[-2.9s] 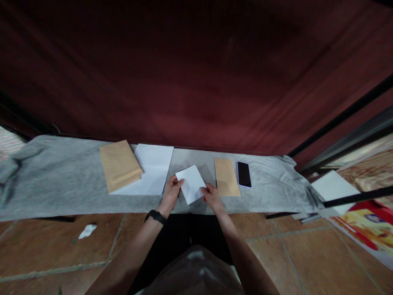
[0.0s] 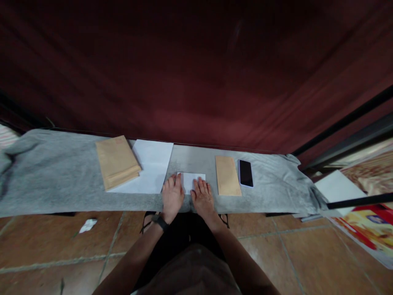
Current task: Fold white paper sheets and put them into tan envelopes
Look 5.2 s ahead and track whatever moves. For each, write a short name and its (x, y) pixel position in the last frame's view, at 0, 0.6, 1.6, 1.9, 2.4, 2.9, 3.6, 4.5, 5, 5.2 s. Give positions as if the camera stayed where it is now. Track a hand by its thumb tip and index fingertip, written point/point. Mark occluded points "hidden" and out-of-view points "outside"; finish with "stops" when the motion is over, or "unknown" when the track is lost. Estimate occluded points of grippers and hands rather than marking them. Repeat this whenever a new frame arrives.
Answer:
left hand: (182, 185)/(182, 175) (190, 193)/(186, 180) (198, 190)/(196, 177) (194, 190)/(193, 177) (195, 190)/(193, 178) (194, 192)/(197, 182) (186, 200)/(188, 187) (183, 197)/(182, 183) (192, 189)/(189, 181) (193, 190)/(186, 179)
right hand: (193, 192)/(195, 181) (198, 194)/(201, 182) (201, 201)/(201, 190) (201, 190)/(202, 181) (199, 189)/(201, 179) (200, 192)/(201, 181) (203, 183)/(202, 175) (203, 178)/(200, 178) (200, 184)/(202, 185) (201, 183)/(202, 184)

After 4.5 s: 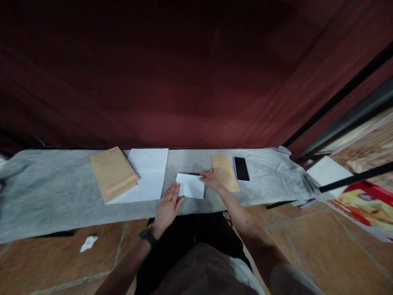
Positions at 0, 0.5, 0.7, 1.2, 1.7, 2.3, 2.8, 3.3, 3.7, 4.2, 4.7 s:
folded white paper: (190, 186) (188, 180) (191, 179) (191, 178) (187, 183) (186, 184) (187, 182) (189, 183) (189, 183) (185, 176) (189, 186)
left hand: (183, 200)/(180, 186) (191, 191)/(187, 184) (191, 191)/(184, 182) (189, 193)/(188, 182) (201, 202)/(197, 187) (206, 199)/(198, 185) (193, 192)/(193, 180) (184, 187)/(180, 176) (185, 188)/(179, 177) (188, 182)/(187, 176) (181, 181)/(181, 180)
right hand: (201, 179)/(198, 179) (198, 185)/(200, 186) (199, 184)/(200, 185) (201, 182)/(200, 183) (200, 180)/(197, 178) (197, 176)/(193, 176) (194, 183)/(192, 177) (196, 195)/(197, 184) (201, 184)/(200, 179) (189, 189)/(185, 183) (203, 185)/(204, 178)

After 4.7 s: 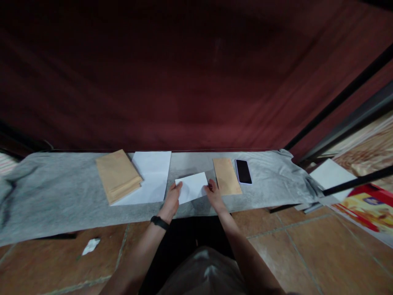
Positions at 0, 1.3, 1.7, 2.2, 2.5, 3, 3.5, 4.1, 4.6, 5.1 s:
left hand: (184, 182)/(184, 182) (199, 202)/(198, 190) (200, 207)/(199, 193) (193, 206)/(190, 191) (193, 200)/(190, 188) (193, 194)/(191, 183) (192, 195)/(189, 183) (189, 197)/(184, 185) (173, 192)/(174, 185) (120, 190)/(124, 183)
right hand: (206, 186)/(206, 180) (206, 190)/(207, 186) (199, 193)/(198, 184) (198, 199)/(200, 187) (199, 199)/(202, 186) (199, 191)/(199, 183) (198, 193)/(199, 182) (205, 194)/(205, 183) (192, 197)/(192, 186) (192, 197)/(192, 185)

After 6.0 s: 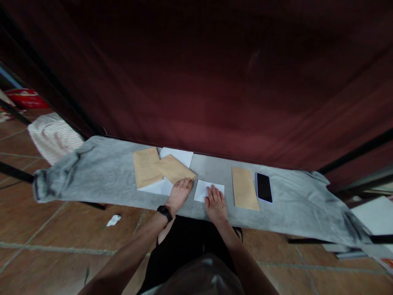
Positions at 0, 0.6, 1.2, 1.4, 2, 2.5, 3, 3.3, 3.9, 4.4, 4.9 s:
left hand: (187, 187)/(192, 183) (186, 182)/(191, 178) (213, 202)/(211, 189) (211, 200)/(208, 188) (204, 197)/(202, 185) (208, 211)/(209, 198) (204, 216)/(201, 199) (214, 206)/(211, 192) (209, 200)/(208, 186) (207, 197)/(204, 184) (200, 199)/(206, 191)
right hand: (207, 198)/(208, 188) (207, 199)/(209, 188) (208, 201)/(208, 189) (209, 200)/(210, 188) (216, 204)/(222, 193) (215, 207)/(218, 195) (217, 216)/(221, 202) (217, 217)/(221, 202) (217, 204)/(218, 194) (217, 196)/(221, 186) (213, 204)/(216, 192)

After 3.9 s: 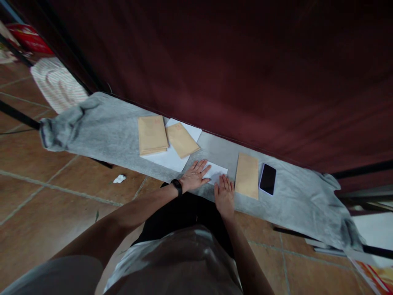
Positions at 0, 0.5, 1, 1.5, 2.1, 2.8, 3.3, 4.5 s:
folded white paper: (212, 173) (212, 172) (214, 173) (217, 172) (212, 176) (215, 173) (212, 174) (222, 174)
tan envelope: (182, 140) (182, 140) (182, 140) (182, 140) (182, 140) (182, 140) (182, 140) (191, 165)
left hand: (209, 180)/(211, 167) (207, 177)/(207, 163) (200, 177)/(207, 171) (206, 161)/(203, 162) (199, 168)/(202, 161) (212, 178)/(211, 167) (202, 173)/(202, 163) (199, 186)/(207, 162)
right hand: (216, 185)/(219, 176) (217, 178)/(223, 169) (212, 184)/(218, 174) (229, 173)/(226, 176) (224, 176)/(229, 167) (212, 181)/(214, 171) (214, 183)/(221, 173) (213, 180)/(207, 171)

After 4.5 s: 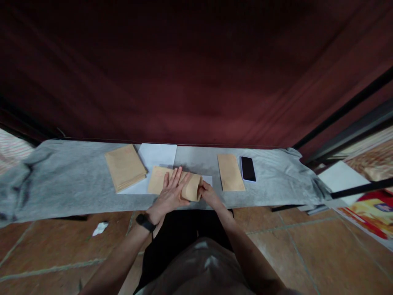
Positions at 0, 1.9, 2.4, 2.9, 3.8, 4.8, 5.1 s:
folded white paper: (204, 181) (204, 181) (204, 181) (204, 181) (199, 185) (209, 185) (213, 182)
tan envelope: (174, 184) (186, 194) (188, 196) (180, 191) (162, 191) (163, 188) (168, 186)
left hand: (189, 201)/(189, 175) (186, 204)/(196, 185) (188, 206)/(198, 187) (183, 199)/(192, 179) (168, 201)/(163, 177) (170, 197)/(164, 174) (176, 196)/(169, 173)

